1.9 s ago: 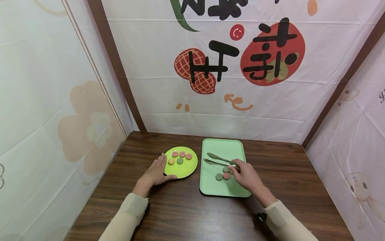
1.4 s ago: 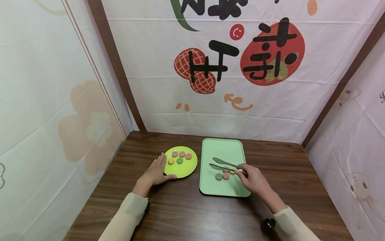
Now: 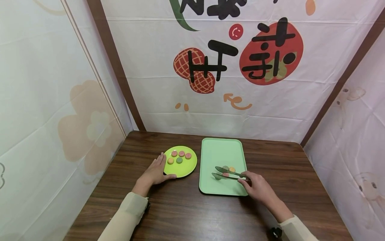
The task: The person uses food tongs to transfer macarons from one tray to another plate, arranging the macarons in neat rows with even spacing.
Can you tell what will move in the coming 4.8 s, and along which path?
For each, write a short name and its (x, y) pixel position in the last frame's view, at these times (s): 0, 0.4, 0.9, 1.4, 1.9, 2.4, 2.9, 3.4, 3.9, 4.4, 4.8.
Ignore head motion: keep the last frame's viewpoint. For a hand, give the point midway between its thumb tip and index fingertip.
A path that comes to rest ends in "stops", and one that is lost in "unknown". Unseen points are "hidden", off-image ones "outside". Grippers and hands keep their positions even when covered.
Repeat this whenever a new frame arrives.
green food tongs: (232, 175) (232, 177) (233, 181) (234, 182) (233, 182) (233, 180) (230, 176) (226, 172) (221, 167) (214, 165) (209, 163)
green macaron: (218, 177) (218, 177) (217, 178) (217, 179) (217, 178) (215, 176) (213, 172) (208, 168) (204, 164) (198, 162) (194, 161)
right hand: (230, 180) (231, 181) (233, 184) (234, 185) (233, 185) (232, 183) (230, 179) (225, 175) (220, 171) (213, 168) (209, 167)

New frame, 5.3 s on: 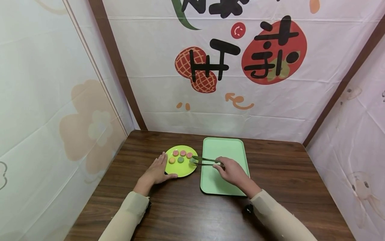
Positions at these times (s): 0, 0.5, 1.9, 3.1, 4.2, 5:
green food tongs: (207, 162) (205, 162) (202, 161) (207, 162) (221, 166) (231, 169)
right hand: (206, 164) (203, 164) (200, 163) (205, 165) (219, 169) (230, 173)

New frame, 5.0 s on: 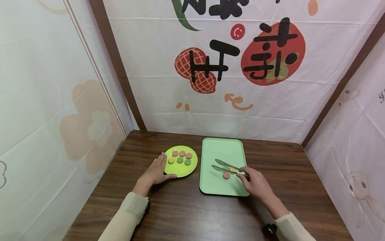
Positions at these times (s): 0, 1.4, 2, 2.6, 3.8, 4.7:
green food tongs: (230, 169) (240, 176) (244, 179) (244, 179) (234, 172) (218, 167)
pink macaron: (226, 175) (226, 175) (226, 175) (226, 175) (216, 169) (201, 163)
right hand: (229, 173) (240, 180) (243, 182) (243, 183) (232, 176) (217, 170)

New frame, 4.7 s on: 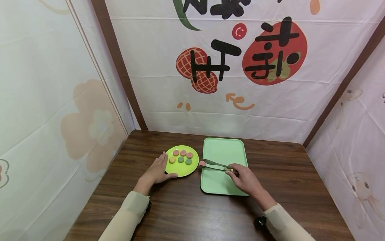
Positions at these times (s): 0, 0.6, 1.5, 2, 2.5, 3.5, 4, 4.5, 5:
green food tongs: (219, 167) (208, 166) (195, 165) (191, 165) (187, 165) (186, 165) (186, 165) (186, 164) (191, 163)
pink macaron: (202, 163) (192, 163) (179, 164) (175, 164) (173, 164) stops
right hand: (218, 170) (207, 169) (194, 167) (188, 167) (185, 167) (184, 167) (184, 166) (184, 166) (189, 165)

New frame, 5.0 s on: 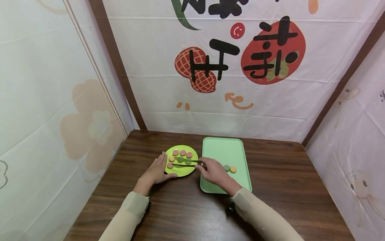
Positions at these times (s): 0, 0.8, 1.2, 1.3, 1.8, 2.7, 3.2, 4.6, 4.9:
green food tongs: (190, 163) (203, 162) (210, 161) (211, 161) (218, 162) (231, 163) (237, 165) stops
right hand: (188, 165) (201, 165) (207, 164) (209, 165) (216, 166) (229, 167) (235, 168) stops

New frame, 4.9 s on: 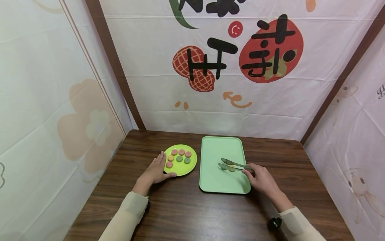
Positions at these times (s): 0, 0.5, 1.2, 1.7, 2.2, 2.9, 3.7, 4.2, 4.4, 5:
green food tongs: (236, 166) (230, 165) (224, 165) (217, 163) (213, 162) (202, 161) (193, 163) (190, 164) stops
green macaron: (223, 167) (218, 166) (210, 166) (205, 164) (200, 162) (190, 161) (181, 163) (178, 164) stops
right hand: (235, 169) (229, 170) (222, 168) (217, 166) (211, 164) (201, 164) (192, 165) (188, 166) stops

